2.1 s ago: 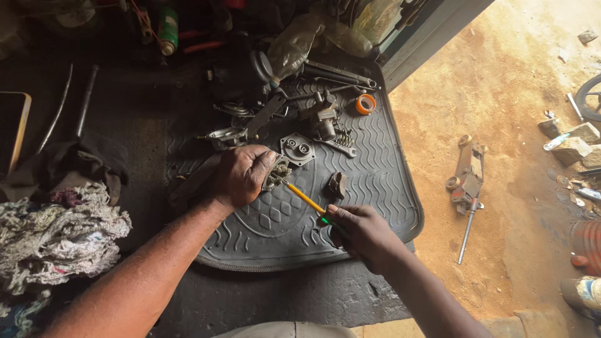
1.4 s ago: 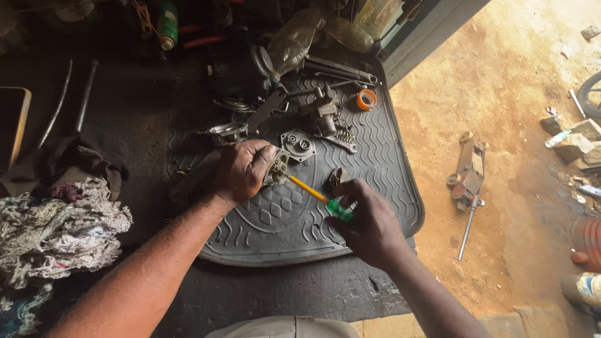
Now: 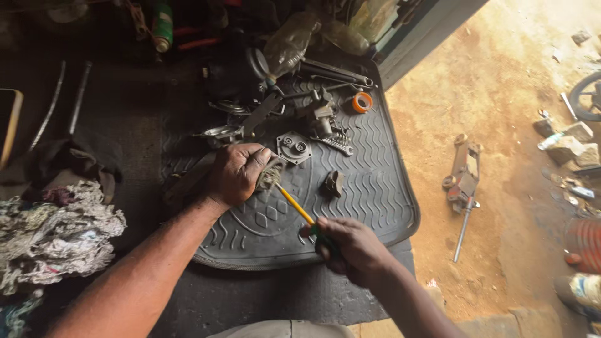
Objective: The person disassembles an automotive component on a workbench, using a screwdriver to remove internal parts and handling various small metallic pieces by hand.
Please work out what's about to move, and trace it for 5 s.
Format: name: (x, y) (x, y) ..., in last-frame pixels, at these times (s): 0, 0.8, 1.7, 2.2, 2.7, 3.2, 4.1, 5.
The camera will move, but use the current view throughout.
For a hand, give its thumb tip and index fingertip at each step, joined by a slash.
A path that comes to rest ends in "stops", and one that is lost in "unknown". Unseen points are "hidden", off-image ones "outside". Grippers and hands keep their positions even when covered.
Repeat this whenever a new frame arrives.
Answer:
green-handled screwdriver with yellow shaft: (309, 220) (334, 229) (332, 232) (344, 236) (333, 232) (302, 262) stops
hexagonal metal pump housing: (268, 171) (277, 177) (352, 231) (352, 231) (352, 231) (352, 231) (287, 188) (288, 181)
small wad of dirty cotton waste: (269, 177) (294, 192) (245, 246) stops
folded piece of dark sandpaper: (333, 183) (333, 183) (333, 183) (333, 183) (333, 183) (333, 183) (288, 183) (287, 179)
left hand: (267, 151)/(272, 162) (269, 157)/(264, 151) (262, 231)/(247, 220) (279, 247)/(257, 228) (297, 250)/(273, 223) (278, 212)/(273, 170) (281, 205)/(270, 168) (281, 202)/(270, 163)
right hand: (321, 219)/(307, 233) (342, 242)/(345, 232) (342, 247)/(345, 236) (353, 250)/(355, 240) (343, 246)/(346, 239) (330, 243)/(332, 217) (292, 200)/(281, 183) (301, 201)/(285, 185)

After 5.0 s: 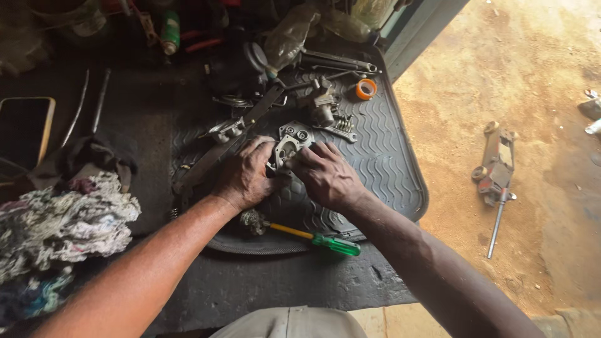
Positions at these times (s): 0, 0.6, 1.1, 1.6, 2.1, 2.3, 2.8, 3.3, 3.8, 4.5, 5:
hexagonal metal pump housing: (285, 153) (281, 147) (276, 142) (279, 140) (278, 139) (278, 139) (277, 143) (285, 146) (282, 143) stops
folded piece of dark sandpaper: (292, 159) (292, 148) (281, 141) (298, 131) (282, 143) (300, 136) (284, 156) (331, 161) (293, 147) (287, 144) (290, 148)
left hand: (287, 180)/(275, 144) (285, 166)/(271, 143) (285, 169)/(275, 145) (292, 163)/(276, 141) (294, 166)/(279, 144) stops
right hand: (305, 178)/(289, 163) (301, 144)/(302, 140) (286, 161)/(274, 145) (307, 138)/(302, 129) (302, 161)/(290, 147) (314, 144)/(308, 138) (293, 162)/(286, 155) (350, 166)/(346, 152) (302, 146)/(301, 143) (301, 150)/(297, 150) (293, 155)/(290, 148)

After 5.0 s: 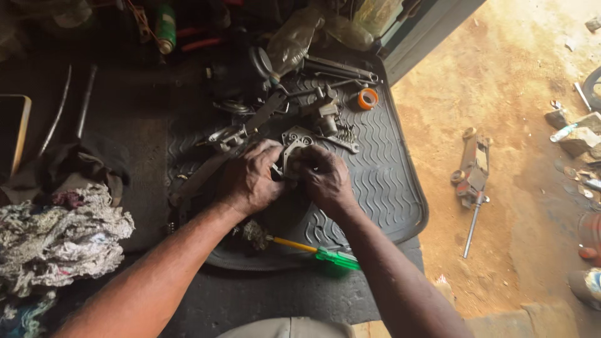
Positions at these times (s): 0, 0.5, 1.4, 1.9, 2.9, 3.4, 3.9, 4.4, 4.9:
hexagonal metal pump housing: (291, 160) (290, 155) (287, 160) (289, 154) (295, 181) (310, 179) (306, 179) (304, 175) (303, 181)
folded piece of dark sandpaper: (300, 162) (302, 158) (293, 159) (331, 182) (322, 176) (320, 176) (307, 168) (302, 165) (299, 175)
left hand: (297, 180)/(287, 149) (307, 180)/(286, 147) (301, 185)/(292, 153) (298, 180)/(282, 131) (287, 185)/(293, 149) (321, 199)/(299, 141) (304, 197)/(304, 154) (304, 192)/(305, 151) (306, 190)/(307, 153)
right hand: (297, 165)/(294, 157) (302, 150)/(306, 147) (295, 163)/(294, 156) (333, 181)/(339, 178) (336, 183)/(341, 180) (339, 187)/(336, 180) (327, 181)/(325, 168) (327, 180)/(318, 174) (328, 184)/(315, 178)

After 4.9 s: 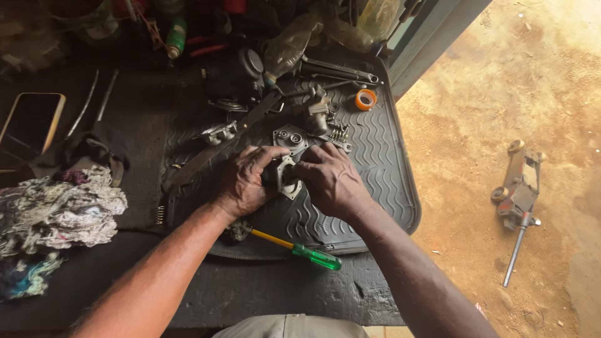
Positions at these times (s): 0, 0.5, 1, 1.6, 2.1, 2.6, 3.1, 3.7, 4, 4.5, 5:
green-handled screwdriver with yellow shaft: (289, 246) (289, 246) (289, 246) (292, 249) (372, 224) (352, 216) (349, 200) (343, 191) (344, 193) (337, 193) (338, 167)
hexagonal metal pump housing: (285, 177) (285, 173) (282, 173) (276, 166) (277, 164) stops
folded piece of dark sandpaper: (292, 174) (296, 175) (329, 158) (319, 163) stops
left hand: (290, 185)/(288, 149) (289, 189)/(286, 152) (280, 178)/(279, 146) (274, 173)/(266, 142) (274, 173)/(268, 140) (266, 175)/(269, 142) (271, 170)/(268, 143) (277, 171)/(270, 141) (273, 167)/(271, 140) (279, 171)/(270, 141) (253, 162)/(269, 139)
right hand: (308, 180)/(294, 173) (308, 181)/(298, 182) (331, 161)/(325, 154) (308, 268)/(308, 244) (381, 247)/(384, 220) (310, 210)/(315, 202) (298, 179)/(303, 174) (293, 171)/(296, 165) (292, 172)/(294, 167) (286, 170)/(288, 164) (290, 162)/(295, 164)

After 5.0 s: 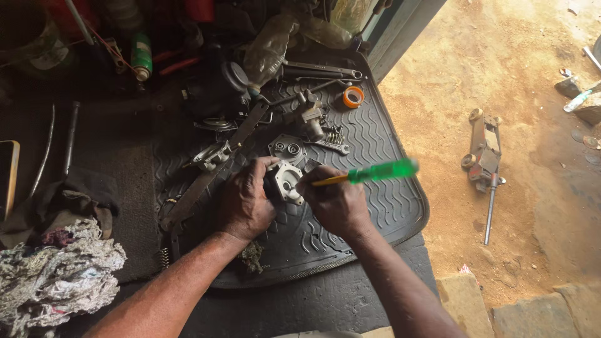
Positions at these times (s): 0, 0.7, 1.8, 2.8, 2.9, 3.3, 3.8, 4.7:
green-handled screwdriver with yellow shaft: (348, 177) (359, 182) (384, 233) (371, 233) (369, 236) (366, 240) (369, 240) (376, 240)
hexagonal metal pump housing: (285, 182) (288, 180) (299, 181) (295, 178) (297, 178) (302, 178) (299, 176) (281, 170)
left hand: (258, 187)/(272, 160) (262, 188)/(275, 160) (275, 188)/(287, 157) (283, 190)/(282, 154) (283, 193)/(282, 157) (301, 194)/(289, 153) (295, 192)/(285, 154) (292, 185)/(276, 136)
right hand: (300, 182)/(304, 182) (304, 187)/(308, 184) (340, 206)/(341, 202) (326, 212)/(330, 200) (327, 210)/(331, 202) (326, 212)/(327, 200) (328, 214)/(328, 201) (333, 207)/(334, 197)

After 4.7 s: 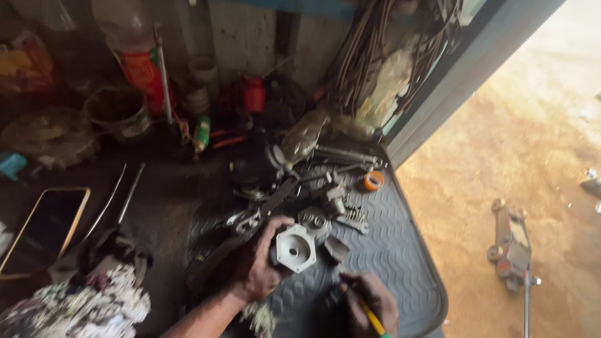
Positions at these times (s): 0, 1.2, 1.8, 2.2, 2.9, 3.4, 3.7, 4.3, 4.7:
green-handled screwdriver with yellow shaft: (381, 330) (358, 311) (378, 291) (356, 311) (348, 322) (375, 328) (377, 330) (380, 315) (380, 317)
hexagonal metal pump housing: (294, 249) (291, 267) (282, 263) (282, 266) (281, 267) (279, 270) (286, 258) (308, 248) (325, 257)
left hand: (302, 265)/(292, 218) (303, 277)/(304, 243) (301, 273)/(298, 242) (298, 274)/(297, 240) (295, 273)/(297, 242) (299, 279)/(294, 240) (297, 275)/(295, 231) (293, 258)/(298, 234) (311, 273)/(309, 235)
right hand: (339, 290)/(341, 279) (306, 282)/(304, 272) (314, 283)/(313, 279) (297, 287)/(304, 282) (288, 302)/(298, 288) (340, 312)/(344, 305) (341, 314)/(347, 299) (345, 306)/(359, 279) (348, 303)/(352, 287)

